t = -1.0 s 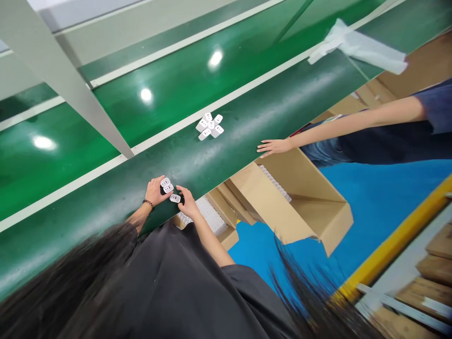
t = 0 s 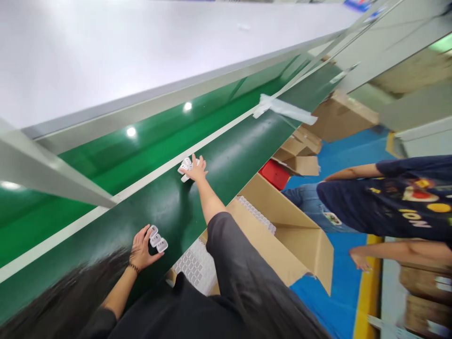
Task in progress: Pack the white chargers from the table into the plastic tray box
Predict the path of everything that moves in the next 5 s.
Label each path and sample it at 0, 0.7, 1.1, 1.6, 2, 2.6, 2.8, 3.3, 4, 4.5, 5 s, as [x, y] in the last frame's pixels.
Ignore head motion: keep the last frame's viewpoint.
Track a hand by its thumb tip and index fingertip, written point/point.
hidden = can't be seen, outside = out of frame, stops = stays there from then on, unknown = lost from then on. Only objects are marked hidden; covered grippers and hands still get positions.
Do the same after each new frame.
bunch of white chargers: [187, 168] [164, 205] [165, 215] stops
white charger: hidden hidden [156, 223] [156, 223] [156, 223] [156, 223] [156, 223] [156, 223] [156, 222] [158, 222] [164, 231]
left hand: [160, 253]/[152, 229] [160, 251]/[152, 229] [157, 251]/[149, 230] [157, 250]/[149, 230] [154, 249]/[148, 229] [148, 254]/[144, 233] [149, 254]/[146, 233] [153, 252]/[149, 232] [156, 228]/[156, 217] [160, 229]/[158, 219] [165, 239]/[167, 226]
right hand: [180, 170]/[191, 157] [157, 211]/[161, 196] [175, 220]/[173, 208] [162, 252]/[166, 244] [168, 258]/[160, 244] [166, 254]/[161, 244] [159, 261]/[156, 248] [159, 251]/[165, 247] [166, 235]/[171, 229] [169, 237]/[170, 225] [170, 240]/[170, 223]

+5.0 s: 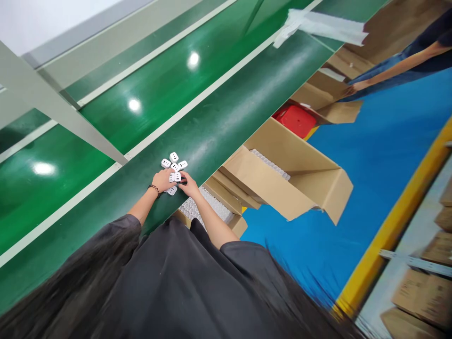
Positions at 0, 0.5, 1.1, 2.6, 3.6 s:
white charger: [178, 177] [178, 176] [176, 179] [185, 192] hidden
left hand: [174, 183]/[175, 173] [172, 181]/[176, 172] [170, 180]/[174, 169] [166, 195]/[169, 175] [160, 197]/[162, 180]
right hand: [179, 185]/[178, 172] [179, 183]/[178, 172] [180, 182]/[176, 170] [188, 191]/[189, 194] [167, 191]/[176, 180]

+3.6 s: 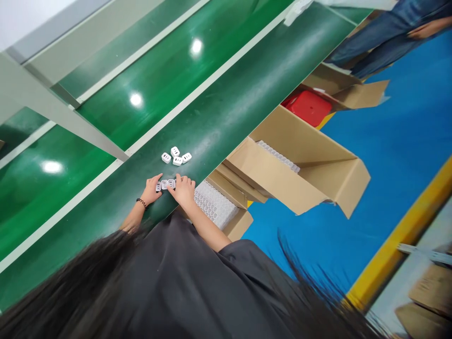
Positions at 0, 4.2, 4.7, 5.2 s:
right hand: [168, 186]/[177, 175] [201, 180]/[202, 181] unknown

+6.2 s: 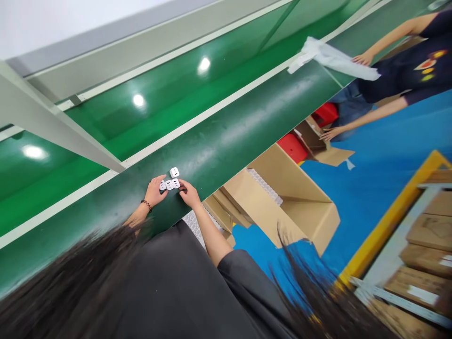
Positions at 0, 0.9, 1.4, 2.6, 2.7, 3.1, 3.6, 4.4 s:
bunch of white chargers: [170, 182] [178, 184] [171, 188] [164, 180] [159, 180] [166, 194] [192, 222] hidden
left hand: [167, 189]/[167, 176] [174, 189]/[174, 180] [170, 196]/[166, 177] [164, 174]/[169, 172] [151, 170]/[168, 173] [154, 173]/[174, 179] [197, 200]/[195, 200] [195, 190]/[198, 181]
right hand: [184, 191]/[179, 178] [181, 188]/[183, 180] [184, 194]/[183, 181] [184, 198]/[181, 181] [180, 198]/[179, 182] [174, 211]/[176, 191] [194, 234]/[205, 210] [200, 208]/[195, 206]

